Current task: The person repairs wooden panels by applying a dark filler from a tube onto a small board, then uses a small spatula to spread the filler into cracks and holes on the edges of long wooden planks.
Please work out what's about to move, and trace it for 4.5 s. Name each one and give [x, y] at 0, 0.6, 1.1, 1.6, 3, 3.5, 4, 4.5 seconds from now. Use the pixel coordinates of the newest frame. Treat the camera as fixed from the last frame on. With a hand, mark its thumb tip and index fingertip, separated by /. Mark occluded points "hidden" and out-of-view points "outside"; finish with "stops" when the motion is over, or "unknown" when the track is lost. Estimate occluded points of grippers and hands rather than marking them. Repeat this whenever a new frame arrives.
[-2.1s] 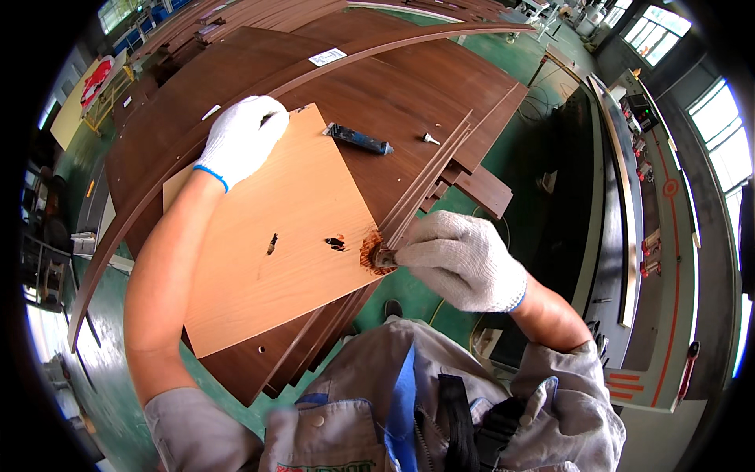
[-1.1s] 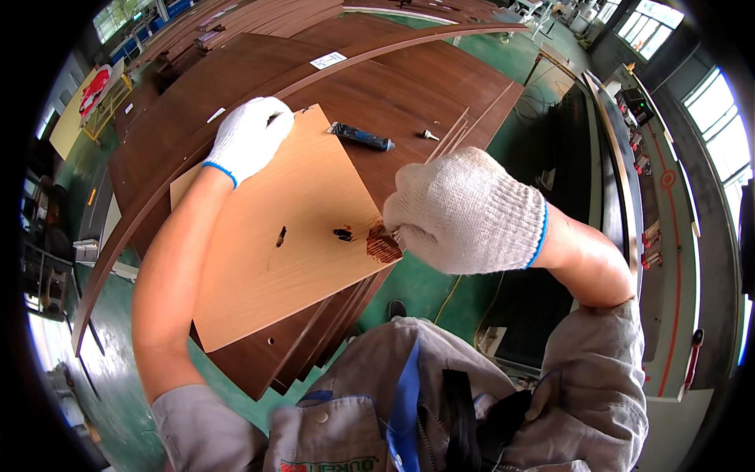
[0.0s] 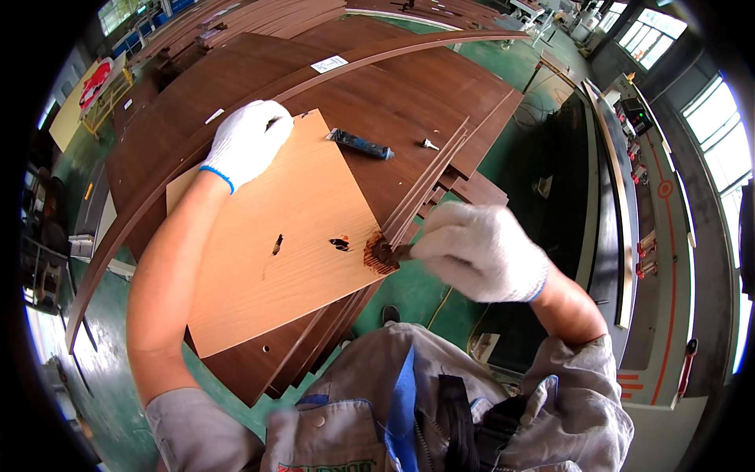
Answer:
small metal spatula with brown filler: [401, 251] [397, 258] [390, 243] [388, 254] [400, 245] [409, 236] [399, 271] [388, 247]
right hand: [438, 257]/[425, 255] [429, 263]/[421, 244] [426, 251]/[414, 241] [425, 262]/[414, 254] [428, 256]/[420, 248] [437, 249]/[426, 243] [434, 271]/[423, 258] [429, 257]/[417, 248]

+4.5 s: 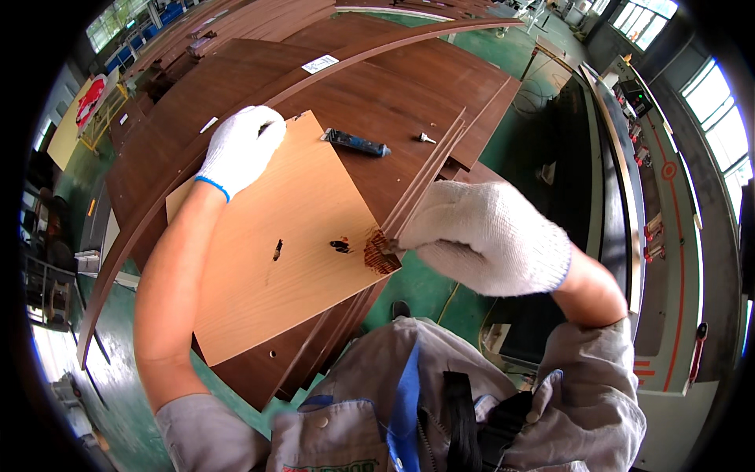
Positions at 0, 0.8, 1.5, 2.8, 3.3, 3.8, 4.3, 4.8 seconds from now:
small metal spatula with brown filler: [392, 245] [401, 251] [405, 269] [406, 247] [390, 233] [397, 249] [396, 251] [384, 244]
right hand: [434, 254]/[421, 245] [440, 255]/[427, 250] [437, 274]/[425, 246] [434, 258]/[427, 249] [429, 251]/[416, 237] [437, 256]/[425, 250] [433, 260]/[425, 253] [427, 256]/[419, 239]

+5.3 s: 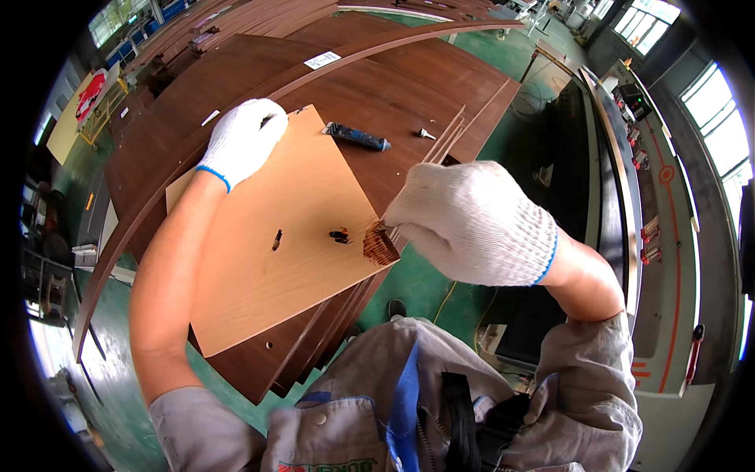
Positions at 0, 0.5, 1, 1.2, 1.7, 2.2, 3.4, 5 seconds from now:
small metal spatula with brown filler: [382, 225] [397, 242] [413, 238] [414, 236] [392, 232] [428, 239] [506, 258] [466, 126]
long brown wooden plank with white label: [250, 96] [250, 96] [250, 96] [250, 96] [250, 96] [247, 109] [316, 236] [376, 252]
left hand: [282, 120]/[277, 122] [284, 118]/[279, 122] [278, 122]/[275, 122] [276, 122]/[273, 121] [272, 124]/[269, 122] [233, 124]/[229, 103] [262, 358]/[237, 298] [324, 362]/[307, 326]
right hand: [423, 235]/[420, 223] [423, 256]/[416, 244] [435, 253]/[428, 247] [436, 249]/[429, 244] [422, 241]/[411, 238] [440, 259]/[441, 250] [513, 273]/[500, 259] [469, 142]/[459, 129]

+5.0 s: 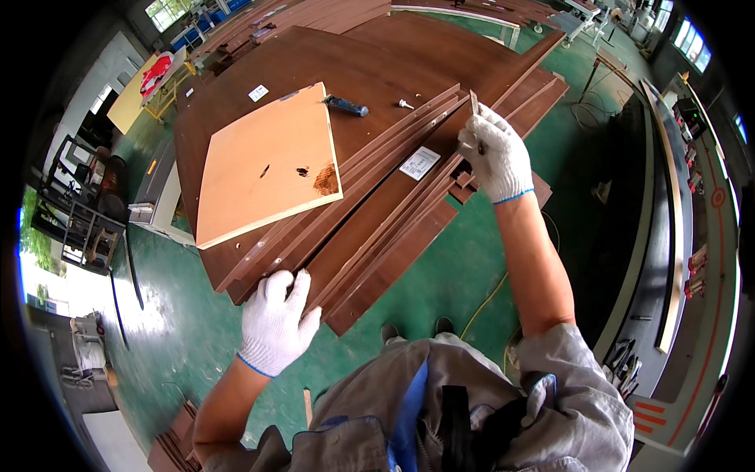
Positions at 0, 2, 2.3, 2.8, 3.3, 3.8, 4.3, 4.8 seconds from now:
small metal spatula with brown filler: [475, 106] [384, 260] [369, 247] [366, 266] [387, 244] [383, 251] [410, 227] [377, 244]
right hand: [477, 122]/[470, 110] [395, 287]/[382, 261] [379, 275]/[376, 254] [381, 292]/[373, 270] [400, 270]/[389, 243] [395, 279]/[386, 258] [417, 256]/[411, 229] [389, 267]/[386, 244]

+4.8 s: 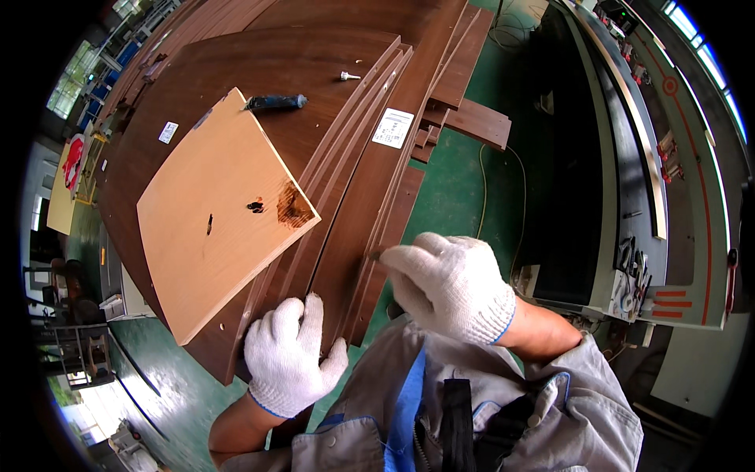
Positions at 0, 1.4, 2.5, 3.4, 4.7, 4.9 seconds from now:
small metal spatula with brown filler: [377, 254] [359, 275] [391, 264] [361, 345] [461, 37] outside
long brown wooden plank with white label: [360, 210] [358, 212] [359, 213] [350, 212] [363, 227] [230, 159]
left hand: [333, 346]/[312, 300] [332, 345]/[313, 295] [331, 343]/[314, 296] [330, 345]/[312, 294] [287, 451]/[254, 435] [164, 390]/[146, 370]
right hand: [402, 274]/[389, 251] [391, 300]/[373, 278] [412, 287]/[394, 264] [374, 350]/[375, 339] [469, 43]/[456, 42] outside

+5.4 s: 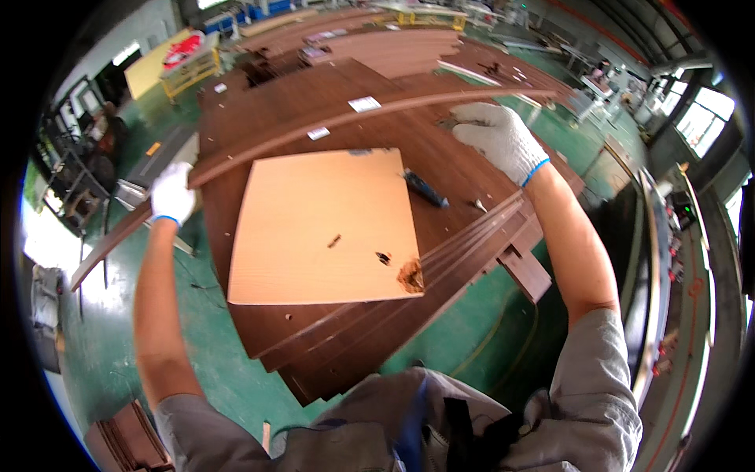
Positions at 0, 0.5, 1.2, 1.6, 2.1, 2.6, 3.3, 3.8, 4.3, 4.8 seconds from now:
small metal spatula with brown filler: [449, 120] [423, 261] [425, 295] [420, 270] [494, 308] [587, 403] outside outside outside [569, 436]
small thin metal blade: hidden hidden hidden hidden hidden hidden [542, 461] [566, 457] [577, 423] [556, 434]
left hand: [185, 185]/[187, 171] [254, 207]/[264, 178] [272, 232]/[283, 197] [276, 230]/[283, 196] [264, 220]/[274, 190] [625, 301]/[644, 276] [541, 463]/[546, 458] [567, 461]/[570, 459] [573, 423]/[579, 422] [549, 428]/[558, 426]
right hand: [460, 133]/[458, 122] [455, 277]/[442, 265] [461, 284]/[449, 283] [452, 271]/[442, 265] [514, 325]/[505, 316] [583, 417]/[580, 407] outside outside outside [563, 445]/[562, 439]

